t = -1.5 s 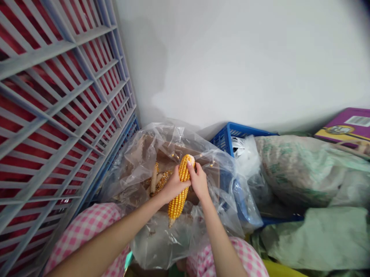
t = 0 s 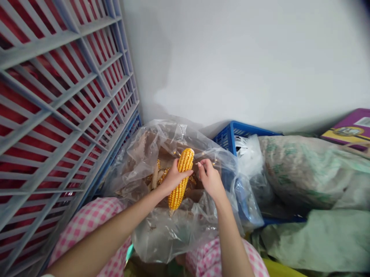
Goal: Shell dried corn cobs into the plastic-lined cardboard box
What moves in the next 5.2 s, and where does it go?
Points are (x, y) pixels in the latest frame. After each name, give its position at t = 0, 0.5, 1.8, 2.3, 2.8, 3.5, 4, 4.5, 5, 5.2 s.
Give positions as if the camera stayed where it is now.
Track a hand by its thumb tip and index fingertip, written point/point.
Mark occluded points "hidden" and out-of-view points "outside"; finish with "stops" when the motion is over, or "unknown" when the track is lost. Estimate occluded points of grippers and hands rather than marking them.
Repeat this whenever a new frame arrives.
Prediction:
small green-handled metal pick: (197, 164) (205, 166) (198, 169) (190, 172) (198, 171) (191, 168) (200, 168) (200, 168) (201, 167) (196, 168)
left hand: (192, 170)/(186, 163) (192, 173)/(186, 163) (189, 179)/(182, 170) (185, 177)/(178, 171) (187, 180)/(180, 170) (188, 175)/(179, 170) (190, 179)/(182, 169) (190, 180)/(183, 169) (190, 179)/(182, 170) (188, 180)/(181, 171)
right hand: (200, 164)/(198, 163) (203, 166)/(203, 172) (200, 169)/(200, 177) (192, 173)/(189, 176) (199, 172)/(199, 177) (192, 169)/(190, 172) (201, 169)/(202, 174) (202, 169)/(203, 174) (202, 168)/(202, 174) (197, 170)/(196, 174)

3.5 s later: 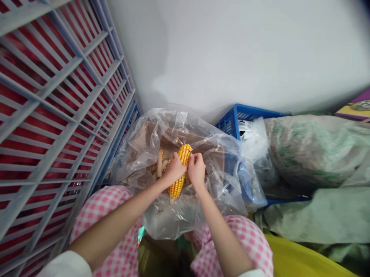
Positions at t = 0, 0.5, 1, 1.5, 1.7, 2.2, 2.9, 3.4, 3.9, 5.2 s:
yellow dried corn cob: (180, 171) (181, 169) (183, 170) (183, 169) (182, 172) (182, 168) (188, 174) (190, 174) (185, 171) (185, 172)
small green-handled metal pick: (193, 155) (202, 154) (202, 154) (203, 153) (198, 155) (196, 153) (204, 149) (211, 146) hidden hidden
left hand: (190, 162)/(181, 158) (192, 165)/(184, 157) (192, 167)/(185, 157) (192, 166)/(184, 157) (190, 167)/(183, 159) (192, 162)/(184, 155) (200, 169)/(194, 159) (201, 170)/(194, 160) (195, 167)/(188, 158) (193, 168)/(186, 160)
right hand: (194, 156)/(192, 159) (203, 155)/(204, 160) (204, 155)/(205, 160) (203, 155)/(204, 160) (198, 156)/(198, 161) (196, 154)/(198, 158) (201, 145)/(199, 152) (220, 144)/(204, 149) (198, 146)/(194, 155) unknown

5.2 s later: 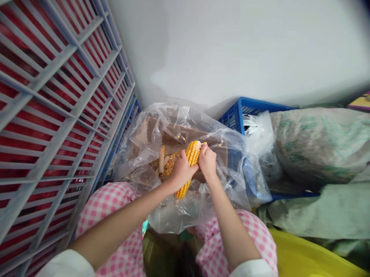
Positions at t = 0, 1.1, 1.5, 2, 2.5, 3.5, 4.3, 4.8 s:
yellow dried corn cob: (188, 168) (191, 170) (192, 169) (192, 169) (191, 171) (190, 159) (193, 163) (193, 158)
left hand: (196, 164)/(189, 156) (203, 165)/(198, 156) (204, 165)/(199, 154) (203, 165)/(198, 154) (203, 166)/(197, 157) (191, 140)/(189, 145) (187, 140)/(189, 146) (186, 142)/(189, 147)

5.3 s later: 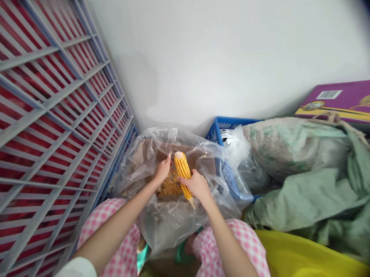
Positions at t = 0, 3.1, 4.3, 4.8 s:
yellow dried corn cob: (184, 177) (180, 175) (184, 176) (175, 183)
right hand: (180, 178)/(190, 177) (177, 179)/(186, 177) (181, 176)/(186, 176) (204, 168)/(199, 167)

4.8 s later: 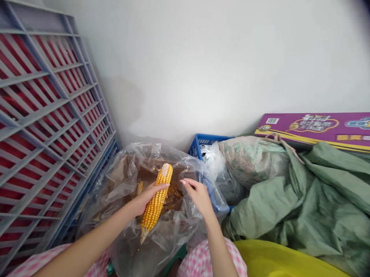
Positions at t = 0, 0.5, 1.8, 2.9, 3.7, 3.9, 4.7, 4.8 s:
small green-handled metal pick: (184, 182) (183, 189) (186, 187) (187, 182) (180, 187) (178, 186) (187, 183) (185, 184)
left hand: (168, 185)/(168, 186) (172, 192)/(172, 187) (170, 192)/(169, 193) (170, 190)/(168, 190) (169, 194)/(168, 194) (169, 192)/(167, 196) (171, 197)/(170, 194) (170, 195)/(170, 194)
right hand: (185, 182)/(181, 182) (182, 188)/(179, 187) (182, 186)/(180, 187) (183, 182)/(182, 183) (177, 184)/(176, 188) (175, 183)/(174, 187) (182, 183)/(182, 186) (182, 182)/(181, 186)

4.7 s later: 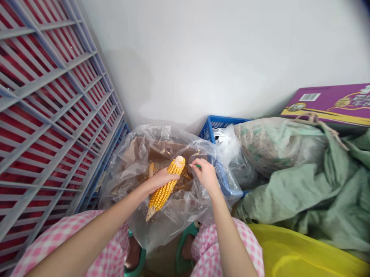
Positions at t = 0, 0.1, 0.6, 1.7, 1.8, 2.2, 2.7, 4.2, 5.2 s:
yellow dried corn cob: (166, 185) (168, 187) (167, 183) (167, 181) (166, 180) (165, 180) (167, 184) hidden (169, 178)
small green-handled metal pick: (197, 165) (195, 167) (195, 160) (185, 167) (189, 165) (194, 170) (185, 173) (183, 167) (195, 170)
left hand: (180, 178)/(179, 176) (179, 177)/(179, 176) (179, 171)/(177, 172) (176, 167)/(176, 176) (175, 166)/(175, 175) (178, 169)/(176, 175) (178, 172)/(178, 179) unknown
right hand: (192, 165)/(191, 168) (191, 165)/(190, 169) (191, 159)/(191, 164) (186, 164)/(187, 170) (188, 164)/(189, 169) (188, 168)/(189, 173) (184, 170)/(183, 176) (182, 168)/(179, 169) (190, 170)/(189, 173)

